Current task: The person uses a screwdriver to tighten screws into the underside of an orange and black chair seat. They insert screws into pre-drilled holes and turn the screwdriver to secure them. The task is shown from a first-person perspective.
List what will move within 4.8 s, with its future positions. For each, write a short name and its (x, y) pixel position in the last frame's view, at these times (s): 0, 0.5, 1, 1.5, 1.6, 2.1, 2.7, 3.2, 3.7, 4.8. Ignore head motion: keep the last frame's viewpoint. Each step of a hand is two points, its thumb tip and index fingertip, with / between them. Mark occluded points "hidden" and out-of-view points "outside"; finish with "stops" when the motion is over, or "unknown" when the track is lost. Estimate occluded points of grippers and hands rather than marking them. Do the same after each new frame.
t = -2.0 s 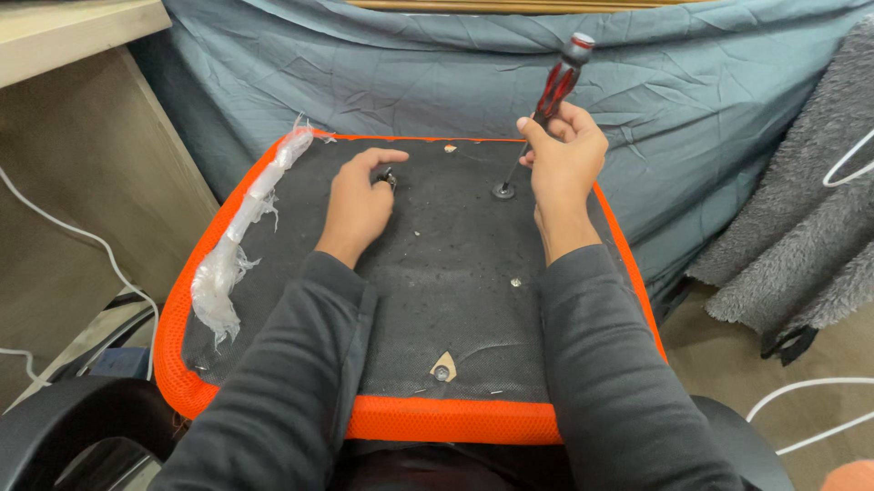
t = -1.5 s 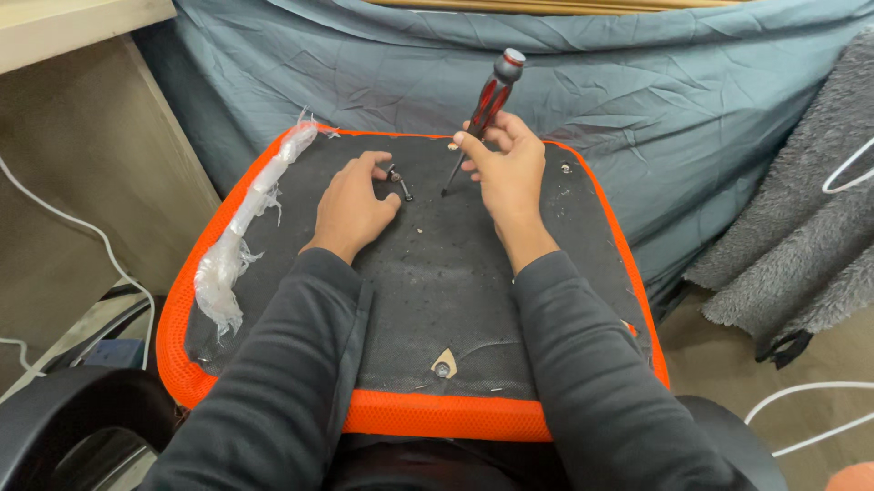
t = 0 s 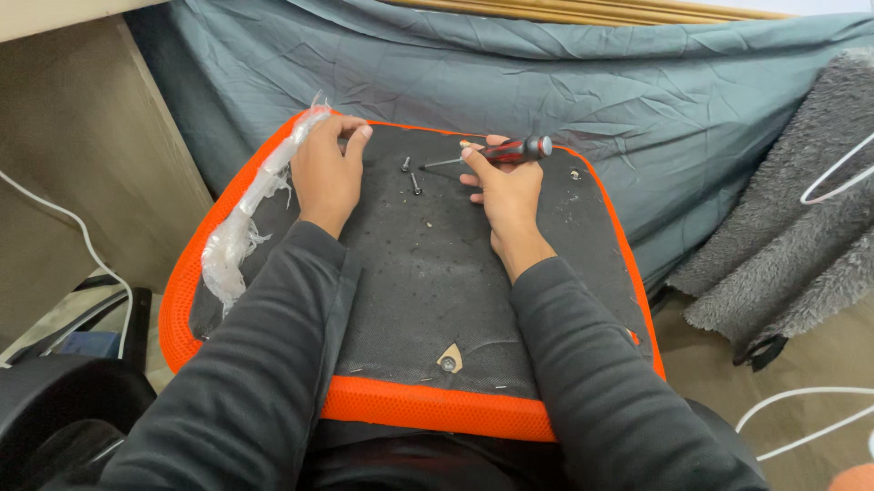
red and black screwdriver: (492, 153) (492, 151) (497, 150) (491, 143) (480, 137) (452, 133) (434, 132) (402, 115) (386, 109) (383, 111)
left hand: (366, 131)/(360, 132) (357, 157)/(338, 159) (335, 142)/(314, 143) (304, 156)/(288, 157) (305, 163)/(289, 165) (343, 176)/(333, 179) (331, 184)/(345, 171) (322, 160)/(336, 148) (332, 164)/(346, 153) (351, 174)/(363, 159)
right hand: (467, 153)/(488, 140) (467, 146)/(486, 140) (471, 143)/(490, 139) (465, 144)/(488, 132) (453, 136)/(479, 123) (429, 121)/(458, 111) (413, 118)/(433, 102) (377, 101)/(393, 94) (356, 99)/(382, 85) (355, 110)/(383, 89)

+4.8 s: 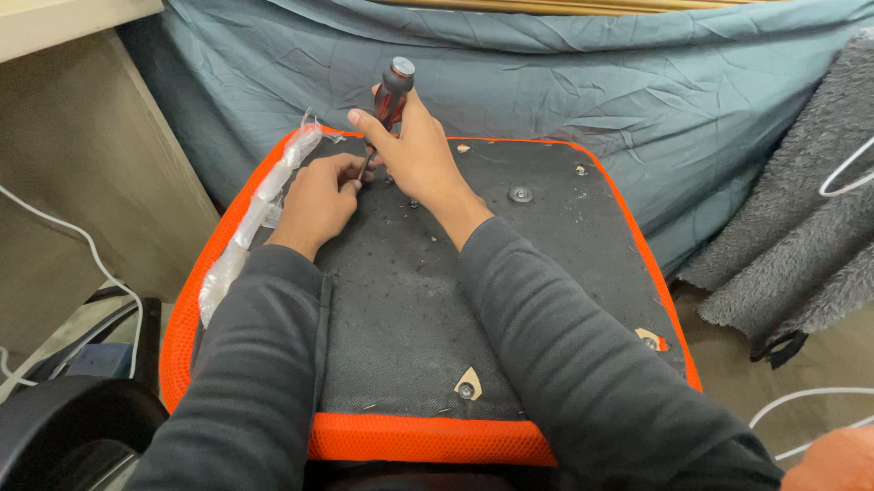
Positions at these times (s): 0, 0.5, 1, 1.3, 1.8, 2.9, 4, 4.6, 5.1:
red and black screwdriver: (384, 119) (385, 116) (358, 106) (339, 104) (324, 102) (332, 102) (328, 99) (323, 101) (320, 103)
left hand: (354, 183)/(365, 168) (359, 176)/(363, 161) (358, 174)/(356, 165) (356, 173)/(349, 168) (354, 172)/(345, 155) (348, 146)/(344, 143) (330, 109)/(322, 98) (341, 114)/(332, 110) (339, 118)/(329, 113)
right hand: (355, 120)/(383, 95) (349, 124)/(388, 111) (407, 125)/(422, 113) (425, 139)/(431, 137) (422, 155)/(421, 156) stops

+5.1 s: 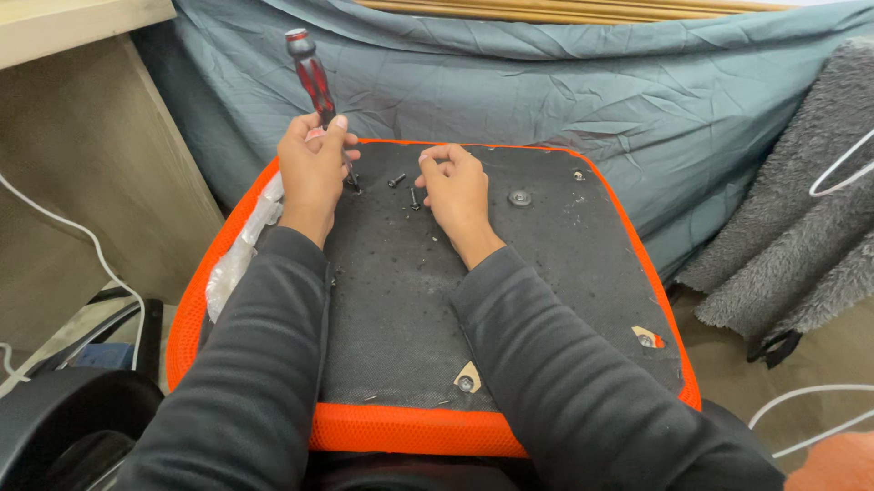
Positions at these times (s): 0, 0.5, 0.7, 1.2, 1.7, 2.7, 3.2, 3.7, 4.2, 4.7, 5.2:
red and black screwdriver: (325, 106) (305, 116) (319, 111) (315, 118) (333, 106) (330, 104) (344, 105) (345, 105) (331, 103) (332, 104) (318, 107)
dark metal screw: (414, 198) (414, 198) (414, 198) (414, 198) (414, 198) (422, 189) (426, 185) (420, 182) (417, 193) (435, 184) (416, 200)
left hand: (343, 121)/(334, 116) (342, 138)/(320, 134) (349, 143)/(336, 126) (342, 157)/(339, 137) (361, 160)/(361, 163) (357, 163)/(357, 162) (358, 168)/(359, 158) (359, 164)/(356, 154) (350, 162)/(348, 141) (351, 162)/(349, 150) (348, 161)/(351, 150)
right hand: (423, 157)/(422, 160) (423, 156)/(421, 160) (421, 155)/(421, 158) (420, 157)/(419, 160) (417, 162)/(416, 164) (428, 192)/(423, 168) (426, 168)/(425, 161) (424, 177)/(421, 174) (419, 177)/(424, 167) (436, 172)/(443, 161) (414, 187)/(420, 179)

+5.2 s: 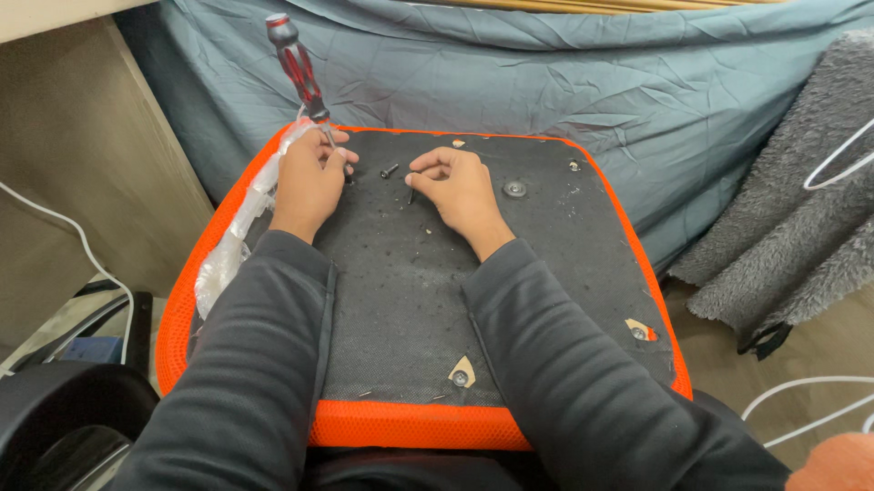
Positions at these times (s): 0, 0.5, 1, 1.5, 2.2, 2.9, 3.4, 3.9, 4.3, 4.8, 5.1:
red and black screwdriver: (310, 95) (319, 93) (311, 95) (306, 95) (317, 93) (328, 90) (336, 94) (335, 93) (328, 93) stops
dark metal screw: (411, 192) (402, 200) (423, 179) (420, 179) (419, 177) (418, 178) (394, 188) (427, 174) (423, 175) (425, 166) (426, 167)
right hand: (409, 179)/(415, 171) (401, 186)/(412, 180) (419, 174)/(424, 159) (416, 174)/(422, 161) (414, 174)/(419, 165) (415, 176)/(417, 164) (394, 182)/(392, 169) (428, 172)/(427, 163) (425, 171)/(423, 162) stops

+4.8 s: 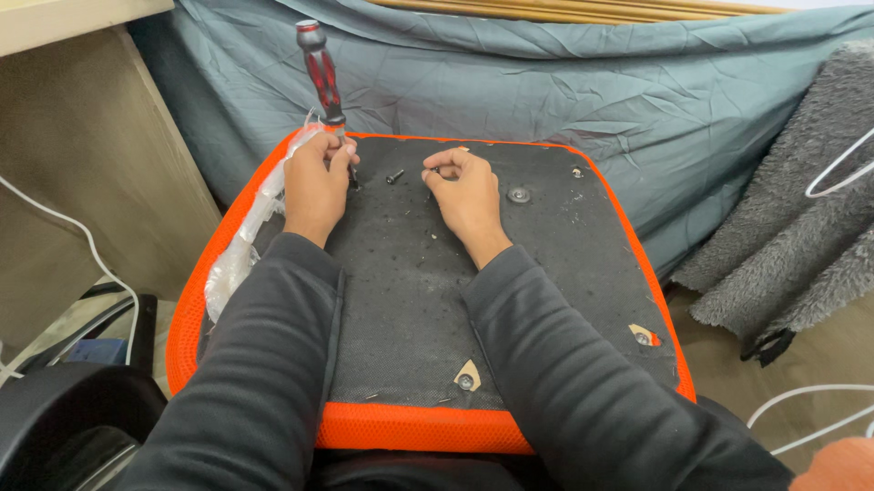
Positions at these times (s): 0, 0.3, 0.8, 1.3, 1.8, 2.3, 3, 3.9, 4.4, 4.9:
red and black screwdriver: (329, 101) (329, 101) (323, 123) (290, 127) (285, 120) (291, 118) (298, 111) (310, 114) (291, 117) (303, 116)
left hand: (347, 148)/(347, 150) (352, 145)/(341, 142) (323, 113)/(327, 120) (291, 118)/(291, 119) (289, 109)/(275, 97) (297, 110)/(280, 95) (311, 113)/(294, 95) (321, 106)/(306, 95) (302, 111)/(287, 99) (317, 115)/(301, 100)

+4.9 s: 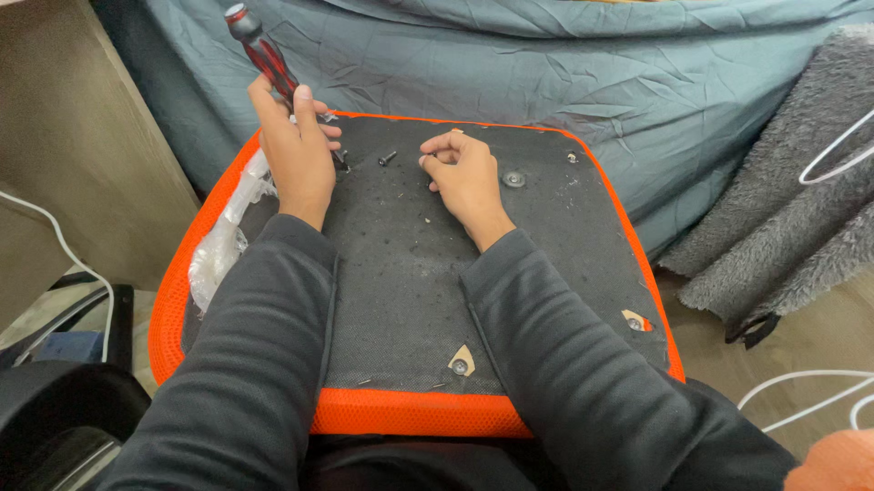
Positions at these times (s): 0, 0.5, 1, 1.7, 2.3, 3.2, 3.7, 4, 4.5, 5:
red and black screwdriver: (288, 90) (301, 79) (317, 77) (312, 75) (314, 76) (321, 73) (331, 74) (321, 75) (301, 76) (313, 74)
dark metal screw: (430, 157) (426, 157) (427, 158) (425, 158) (426, 158) (428, 156) (435, 153) (434, 162) (404, 179) (413, 172)
left hand: (303, 89)/(285, 73) (316, 112)/(305, 76) (334, 127)/(338, 111) (335, 127)/(334, 132) (339, 133)/(334, 127) (344, 136)/(333, 130) (343, 136)/(344, 130) (345, 136)/(338, 132) (334, 137)/(332, 123) (340, 136)/(338, 128)

